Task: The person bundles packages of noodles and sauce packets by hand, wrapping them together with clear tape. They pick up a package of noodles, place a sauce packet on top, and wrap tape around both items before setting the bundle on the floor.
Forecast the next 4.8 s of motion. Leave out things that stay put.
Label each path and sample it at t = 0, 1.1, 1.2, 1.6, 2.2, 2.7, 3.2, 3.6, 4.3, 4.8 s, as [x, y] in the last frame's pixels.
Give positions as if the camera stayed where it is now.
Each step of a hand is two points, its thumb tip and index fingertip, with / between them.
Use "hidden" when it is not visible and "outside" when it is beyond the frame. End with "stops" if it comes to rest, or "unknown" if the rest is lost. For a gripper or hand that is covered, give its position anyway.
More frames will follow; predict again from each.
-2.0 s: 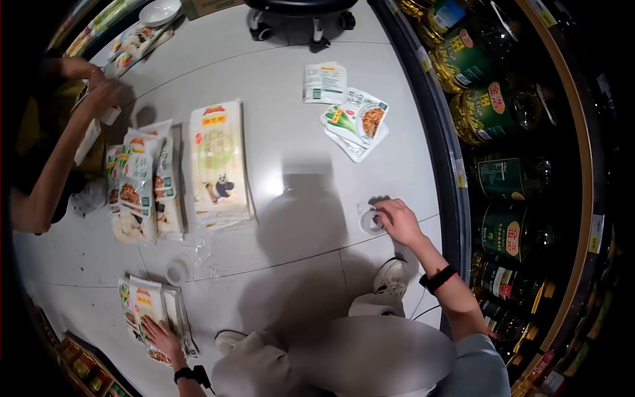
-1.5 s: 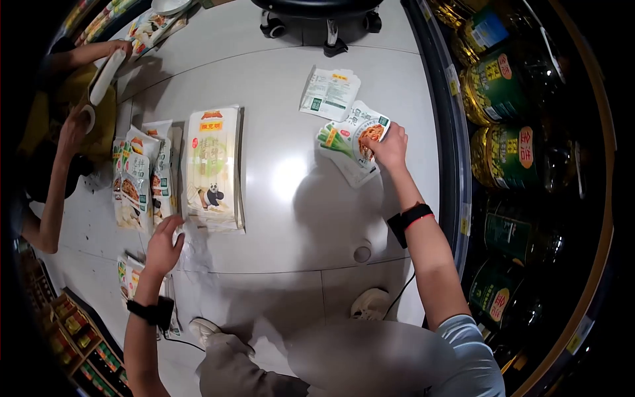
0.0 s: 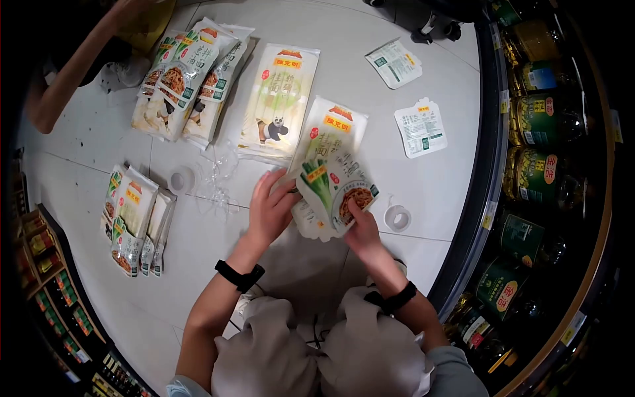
white noodle package: [327, 154] [328, 151] [329, 151] [329, 152] [317, 146] [274, 138] stops
green and white sauce packets: [335, 189] [317, 185] [320, 185] [320, 186] [322, 185] [284, 175] stops
clear tape roll: [398, 218] [398, 218] [398, 218] [398, 218] [398, 218] [398, 218] [398, 218] [398, 218] [348, 239] [360, 211]
left hand: [292, 203]/[297, 189] [298, 191]/[287, 173] [298, 190]/[287, 172] [299, 190]/[284, 180] [305, 194]/[291, 185] [259, 182]/[252, 178] [255, 184]/[250, 175] [249, 185]/[240, 174] [331, 220]/[328, 213] [205, 231]/[197, 227]
right hand: [352, 201]/[346, 191] [378, 192]/[378, 186] [354, 201]/[353, 199] [337, 199]/[341, 191] [347, 190]/[351, 181] [307, 175]/[312, 169] [304, 175]/[312, 168] [354, 197]/[368, 183] [352, 252]/[353, 233] [349, 218]/[344, 215]

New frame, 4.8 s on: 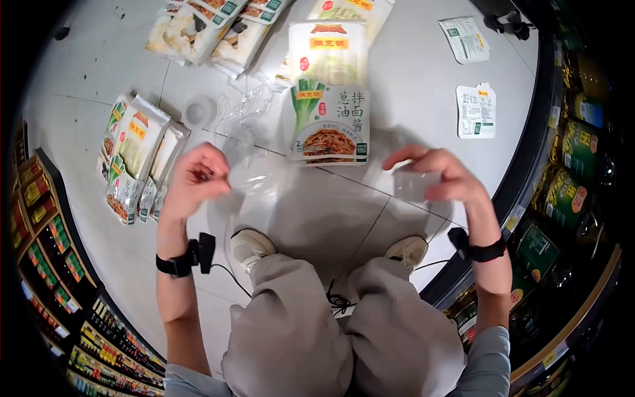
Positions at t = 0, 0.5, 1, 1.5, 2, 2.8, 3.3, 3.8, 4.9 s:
white noodle package: [328, 79] [328, 79] [328, 82] [329, 87] [287, 88] [287, 88] [287, 88] [306, 84] [342, 82]
green and white sauce packets: [330, 124] [330, 124] [330, 123] [336, 127] [258, 119] [258, 119] [281, 127] [304, 125] [349, 126]
clear tape roll: [415, 185] [400, 134] [381, 123] [391, 184] [391, 184] [422, 188] [349, 175] stops
left hand: [233, 183]/[223, 176] [228, 139]/[262, 126] [281, 133]/[293, 122] [310, 142]/[316, 127] [317, 136]/[323, 134] [196, 153]/[191, 141] [264, 133]/[248, 109] [273, 115]/[263, 103] [314, 137]/[312, 139]
right hand: [423, 196]/[417, 191] [387, 122]/[385, 117] [372, 115]/[370, 112] [373, 114]/[361, 111] [337, 133]/[331, 133] [417, 156]/[409, 154] [318, 140]/[316, 136] [337, 130]/[332, 128] [389, 133]/[392, 135]

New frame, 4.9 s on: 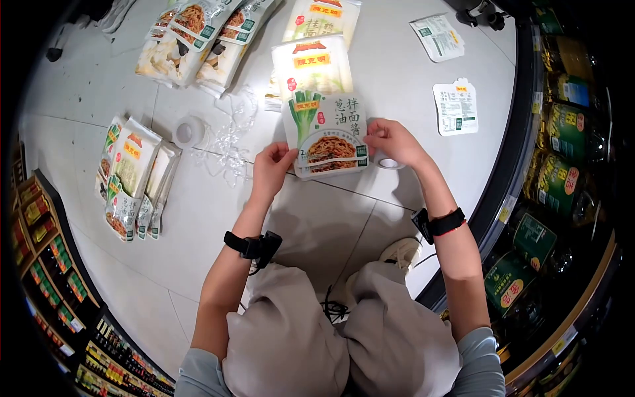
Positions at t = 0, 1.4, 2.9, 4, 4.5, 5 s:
white noodle package: [317, 93] [321, 94] [309, 99] [294, 124] [286, 119] [286, 141]
green and white sauce packets: [327, 134] [332, 133] [309, 131] [263, 148] hidden hidden
clear tape roll: [390, 158] [431, 209] hidden [308, 163] [316, 161] [367, 164]
left hand: [296, 148]/[294, 150] [320, 190]/[310, 194] [295, 133]/[310, 122] [288, 161]/[295, 160] [302, 178]/[305, 194] [274, 180]/[274, 187]
right hand: [366, 137]/[370, 139] [418, 205]/[403, 183] [349, 128]/[335, 126] [292, 174]/[299, 151] [305, 180]/[320, 170] [348, 167]/[363, 162]

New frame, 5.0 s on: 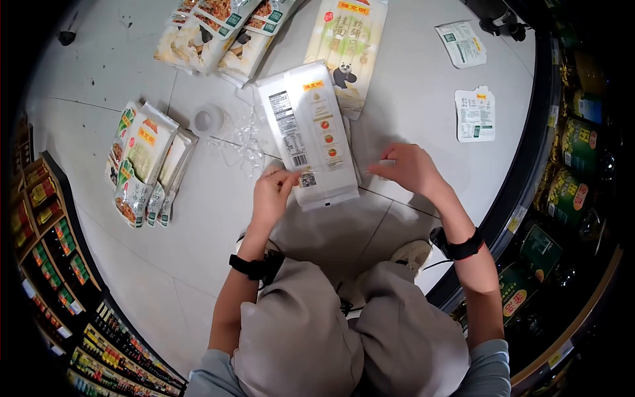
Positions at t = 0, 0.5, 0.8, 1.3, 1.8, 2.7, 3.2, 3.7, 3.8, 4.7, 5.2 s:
white noodle package: [309, 136] [310, 134] [311, 139] [342, 164] [328, 169] [323, 160] stops
green and white sauce packets: hidden hidden hidden [368, 165] [336, 199] [328, 194] [330, 194] [330, 192] [330, 191] [332, 195] [337, 197]
clear tape roll: [390, 165] [370, 154] [371, 172] [373, 214] [373, 214] [353, 218] [383, 206] [372, 188] [372, 187] [374, 188] [390, 221]
left hand: [294, 174]/[293, 181] [293, 169]/[291, 177] [300, 170]/[297, 159] [307, 180]/[336, 178] [312, 190]/[318, 180] [299, 184]/[288, 174] [328, 230]/[327, 221] [342, 225]/[359, 209] [342, 226]/[360, 208] [331, 226]/[346, 216] [303, 193]/[296, 184]
right hand: [371, 166]/[384, 162] [360, 137]/[367, 136] [359, 138]/[358, 137] [350, 185]/[338, 167] [331, 204]/[348, 162] [339, 224]/[357, 220] [364, 213]/[379, 203] [362, 191]/[365, 176] [361, 189]/[362, 178] [360, 189]/[364, 179] [368, 230]/[371, 226]

